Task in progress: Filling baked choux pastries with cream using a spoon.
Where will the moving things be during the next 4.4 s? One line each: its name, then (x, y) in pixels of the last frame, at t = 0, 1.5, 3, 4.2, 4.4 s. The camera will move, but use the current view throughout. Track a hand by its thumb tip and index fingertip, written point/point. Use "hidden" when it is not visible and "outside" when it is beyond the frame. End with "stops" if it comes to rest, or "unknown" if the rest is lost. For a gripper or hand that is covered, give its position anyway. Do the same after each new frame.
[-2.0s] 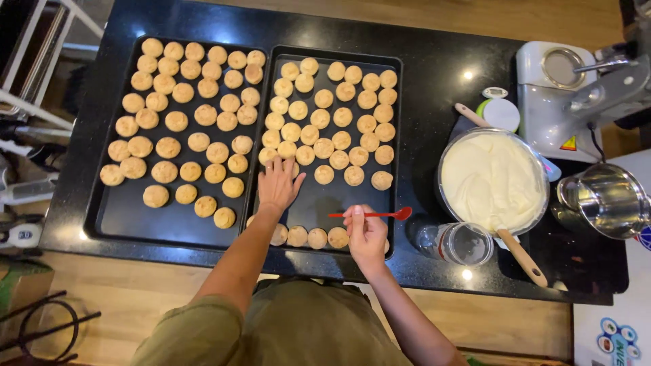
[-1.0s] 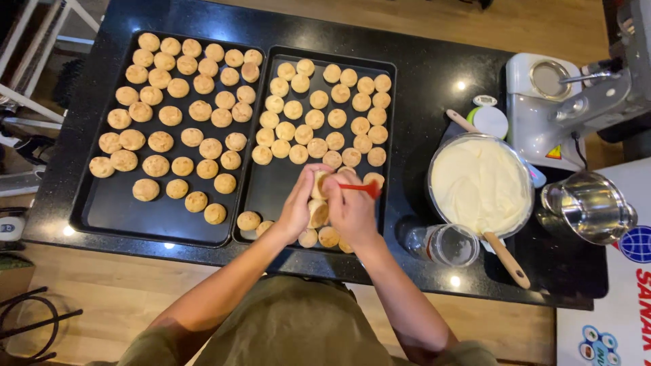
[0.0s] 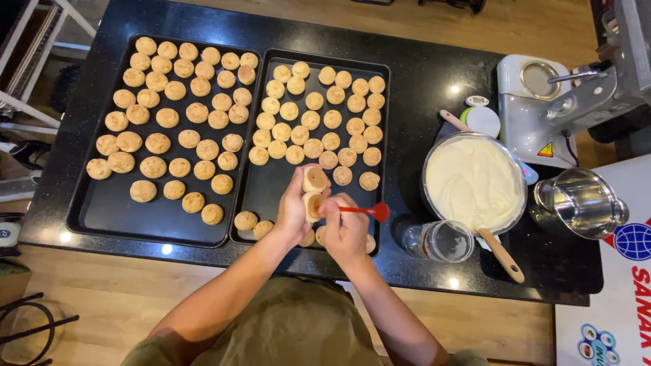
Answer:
red plastic spoon: (358, 209) (393, 220) (372, 202) (382, 210) (393, 217)
round choux pastry: (315, 180) (255, 205) stops
round choux pastry: (313, 206) (272, 212) stops
round choux pastry: hidden hidden (340, 182) (321, 176) (316, 182)
round choux pastry: hidden hidden (334, 208) (321, 199) hidden
left hand: (296, 168)/(319, 168) (336, 194)/(326, 164) (328, 167)/(348, 173) (309, 165)/(322, 167) (322, 211)/(319, 195)
right hand: (328, 201)/(323, 210) (378, 211)/(365, 218) (354, 183)/(350, 188) (371, 200)/(354, 206) (382, 208)/(366, 215)

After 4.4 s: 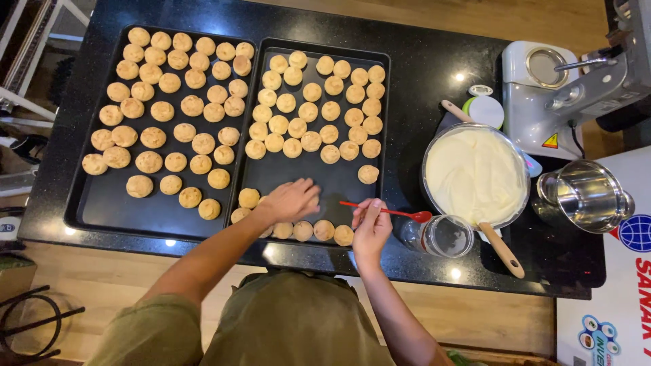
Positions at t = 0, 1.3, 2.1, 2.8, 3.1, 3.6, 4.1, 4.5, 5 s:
red plastic spoon: (389, 210) (396, 173) (390, 184) (376, 200) (366, 207) (405, 213) (418, 234) (419, 233) (427, 200)
round choux pastry: (310, 175) (282, 207) stops
round choux pastry: hidden (346, 159) (340, 169) (333, 169) (339, 174) hidden hidden hidden hidden
round choux pastry: hidden (341, 186) (337, 196) (330, 195) (337, 197) hidden hidden hidden hidden
round choux pastry: (371, 148) (371, 148) (371, 148) (371, 148) (371, 148) (371, 148) (371, 148) (368, 147) (351, 171)
round choux pastry: (368, 174) (368, 174) (368, 174) (368, 174) (368, 174) (368, 174) (368, 174) (355, 183) (338, 195)
left hand: (318, 203)/(315, 188) (327, 142)/(353, 150) (328, 157)/(347, 158) (315, 157)/(336, 157) (323, 160)/(340, 160) (342, 172)/(341, 163) (368, 192)/(365, 165) (365, 172)/(367, 145) (338, 159)/(353, 160)
right hand: (377, 201)/(361, 209) (382, 164)/(371, 169) (366, 169)/(355, 174) (350, 190)/(343, 200) (347, 196)/(342, 204) (389, 200)/(376, 205) (406, 220)/(391, 224) (406, 218)/(392, 222) (410, 187)/(393, 192)

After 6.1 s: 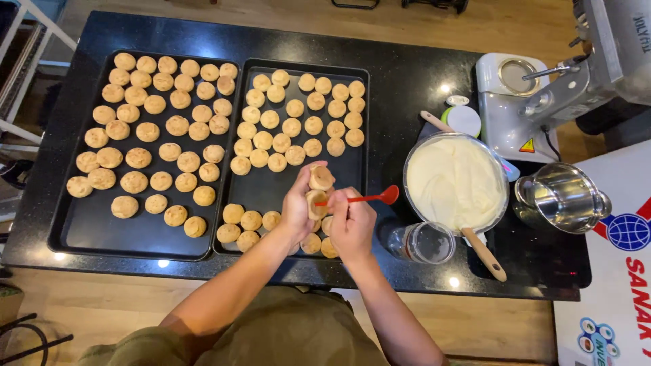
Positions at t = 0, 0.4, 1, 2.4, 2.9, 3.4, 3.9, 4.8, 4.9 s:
red plastic spoon: (360, 199) (355, 205) (347, 217) (415, 225) (397, 213) (380, 180) (372, 192) (367, 214) (359, 223)
round choux pastry: (316, 204) (319, 203) (328, 198) hidden hidden hidden hidden hidden hidden
round choux pastry: hidden hidden hidden hidden (345, 152) (334, 177) (324, 180) (317, 179) (315, 178)
round choux pastry: hidden hidden hidden hidden hidden (329, 207) (324, 209) (317, 206) (316, 204)
left hand: (305, 167)/(324, 164) (306, 169)/(323, 165) (314, 170)/(327, 168) (342, 159)/(333, 131) (349, 150)/(348, 147) (322, 161)/(346, 165) (311, 166)/(333, 169) (300, 163)/(325, 167) (299, 163)/(323, 166)
right hand: (337, 191)/(333, 202) (335, 197)/(332, 206) (335, 201)/(332, 207) (401, 213)/(386, 223) (383, 202)/(372, 211) (351, 172)/(344, 180) (352, 180)/(339, 187) (335, 207)/(325, 212) (335, 208)/(326, 211)

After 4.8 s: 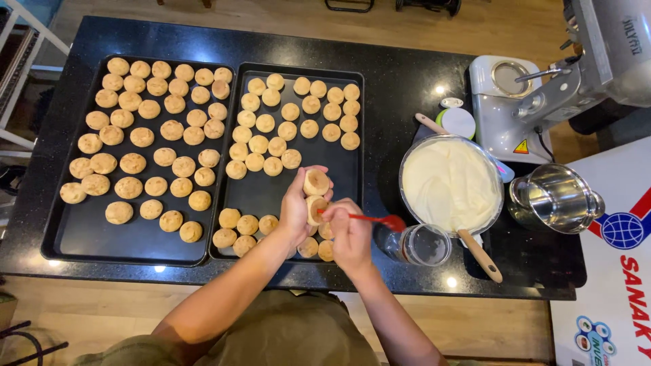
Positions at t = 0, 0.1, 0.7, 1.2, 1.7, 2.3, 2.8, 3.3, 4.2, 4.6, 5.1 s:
red plastic spoon: (366, 218) (358, 226) (381, 222) (397, 235) (388, 230) (377, 224) (344, 189) (336, 194) (337, 210) (331, 225) (323, 236)
round choux pastry: hidden hidden hidden hidden hidden (294, 197) (303, 184) (304, 195) (301, 188) (289, 186) (290, 192)
left hand: (299, 168)/(324, 171) (298, 168)/(321, 171) (325, 178)/(320, 172) (327, 198)/(319, 181) (286, 184)/(271, 159) (303, 203)/(302, 185) (287, 171)/(311, 174) (292, 179)/(314, 182) (285, 175)/(306, 176) (271, 176)/(296, 177) (274, 182)/(293, 182)
right hand: (334, 211)/(325, 216) (335, 212)/(326, 215) (367, 212)/(355, 218) (382, 222)/(369, 229) (372, 220)/(359, 228) (360, 216)/(350, 224) (325, 179)/(318, 188) (314, 188)/(310, 197) (315, 204)/(313, 216) (308, 217)/(302, 221) (303, 218)/(301, 221)

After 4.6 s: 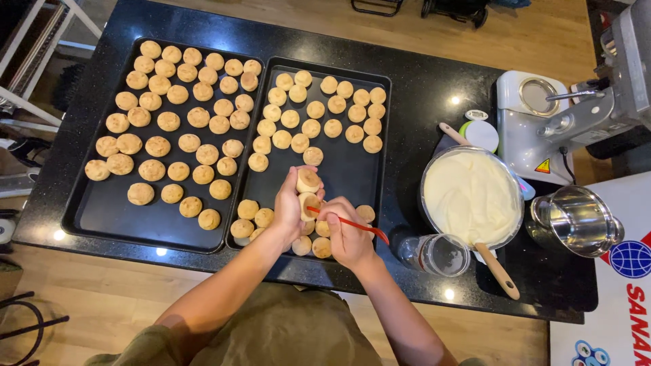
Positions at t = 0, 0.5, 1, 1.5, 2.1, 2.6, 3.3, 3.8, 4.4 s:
red plastic spoon: (351, 223) (340, 233) (364, 221) (376, 229) (359, 217) (346, 204) (349, 189) (370, 196) (345, 219)
round choux pastry: hidden hidden hidden hidden hidden (279, 152) (307, 171) (316, 169) (306, 162)
round choux pastry: hidden hidden hidden hidden hidden hidden (300, 203) (314, 200) (310, 192)
left hand: (292, 168)/(316, 172) (293, 175)/(312, 177) (296, 164)/(290, 158) (307, 203)/(303, 189) (279, 159)/(269, 141) (287, 156)/(280, 147) (293, 158)/(319, 160) (302, 157)/(325, 155) (290, 153)/(313, 150)
right hand: (328, 213)/(322, 217) (322, 213)/(318, 217) (350, 210)/(337, 215) (360, 219)/(349, 224) (344, 209)/(332, 215) (330, 199)/(320, 206) (324, 171)/(316, 177) (355, 179)/(341, 186) (323, 196)/(319, 199)

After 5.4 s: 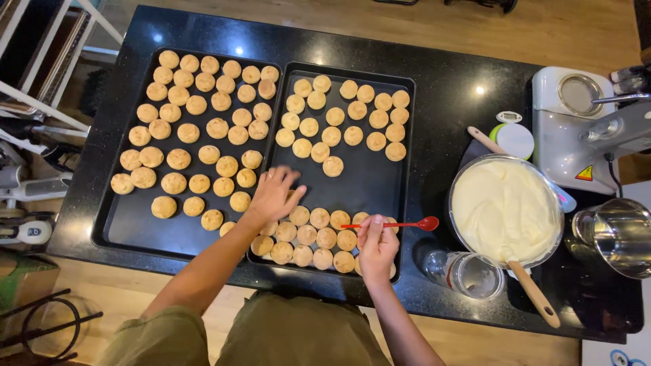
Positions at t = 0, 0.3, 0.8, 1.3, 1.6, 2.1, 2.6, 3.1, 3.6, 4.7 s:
red plastic spoon: (393, 225) (400, 233) (391, 205) (381, 199) (397, 194) (384, 229) (374, 220) (371, 217) (400, 227) (404, 242)
round choux pastry: hidden hidden hidden (332, 186) (348, 198) (342, 193) (338, 196) (343, 196) hidden hidden
round choux pastry: hidden hidden hidden (328, 218) (344, 227) (340, 224) (336, 227) hidden hidden hidden
left hand: (303, 192)/(298, 179) (314, 165)/(297, 131) (308, 149)/(311, 150) (316, 169)/(341, 175) (338, 187)/(347, 183) (323, 176)/(344, 179) (324, 181)/(343, 184) (327, 184)/(339, 183) (316, 180)/(309, 167) (344, 161)/(331, 129)
right hand: (377, 218)/(364, 227) (384, 225)/(371, 233) (373, 199)/(360, 210) (349, 188)/(341, 197) (363, 190)/(355, 200) (363, 219)/(356, 228) (348, 217)/(343, 229) (350, 213)/(346, 223) (388, 220)/(371, 228) (390, 234)/(375, 241)

